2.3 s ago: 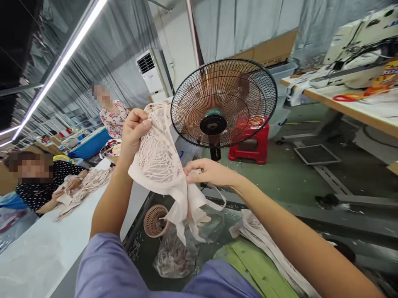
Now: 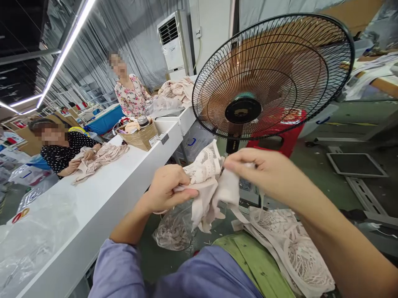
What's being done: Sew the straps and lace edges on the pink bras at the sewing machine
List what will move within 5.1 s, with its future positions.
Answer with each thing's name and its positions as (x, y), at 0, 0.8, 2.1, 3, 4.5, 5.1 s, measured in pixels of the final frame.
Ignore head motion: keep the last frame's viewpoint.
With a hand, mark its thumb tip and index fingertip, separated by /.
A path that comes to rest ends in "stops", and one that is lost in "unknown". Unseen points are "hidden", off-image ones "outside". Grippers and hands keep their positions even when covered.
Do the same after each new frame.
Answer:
pale pink lace bra: (210, 184) (214, 200) (228, 193) (194, 178) (186, 175) (177, 176)
left hand: (199, 194)/(186, 190) (201, 191)/(189, 187) (208, 156)/(210, 159) (198, 149)/(194, 153) (185, 139)/(184, 143) (180, 129)/(178, 137)
right hand: (223, 167)/(223, 173) (222, 182)/(222, 187) (236, 170)/(238, 178) (191, 141)/(196, 146) (186, 140)/(185, 140) (180, 164)/(179, 164)

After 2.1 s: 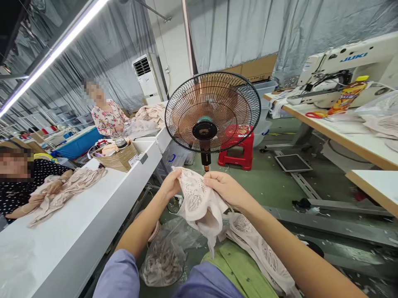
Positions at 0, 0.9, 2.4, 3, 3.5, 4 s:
pale pink lace bra: (200, 203) (171, 194) (163, 192) (155, 194) (150, 204) (150, 202)
left hand: (182, 172)/(185, 174) (172, 167)/(170, 171) (160, 159)/(160, 163) (154, 152)/(154, 159) (142, 153)/(142, 160) (145, 156)/(144, 163)
right hand: (201, 181)/(205, 187) (166, 161)/(170, 164) (161, 160)/(160, 160) (158, 182)/(157, 182) (185, 206)/(185, 209) (196, 193)/(199, 198)

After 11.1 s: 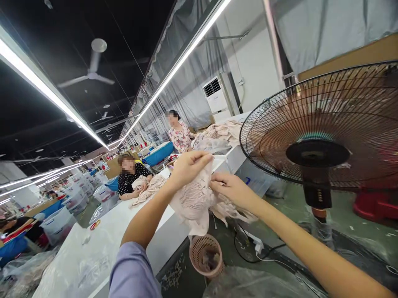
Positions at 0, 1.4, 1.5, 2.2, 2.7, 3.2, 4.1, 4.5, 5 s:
pale pink lace bra: (199, 199) (216, 220) (223, 216) (229, 170) (232, 182) (210, 225) (161, 183) (188, 227) outside
left hand: (212, 157)/(213, 162) (199, 201)/(203, 205) (205, 205)/(208, 208) (266, 223)/(257, 214) (229, 224)/(226, 220) (204, 183)/(202, 189) (158, 150)/(156, 154) (191, 183)/(186, 190) (247, 227)/(246, 234)
right hand: (208, 183)/(208, 189) (214, 174)/(218, 182) (220, 170)/(223, 178) (235, 134)/(247, 147) (237, 148)/(251, 159) (207, 193)/(218, 201) (226, 221)/(227, 232) (238, 249)/(225, 259) unknown

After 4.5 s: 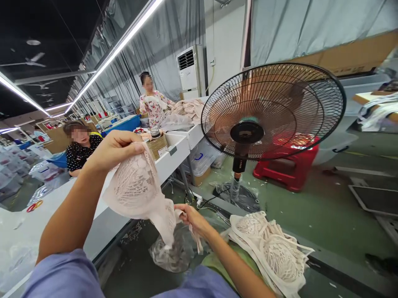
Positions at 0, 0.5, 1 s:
pale pink lace bra: (143, 192) (195, 232) (311, 265)
left hand: (146, 148)/(141, 156) (192, 187)/(190, 192) (252, 188)/(252, 188)

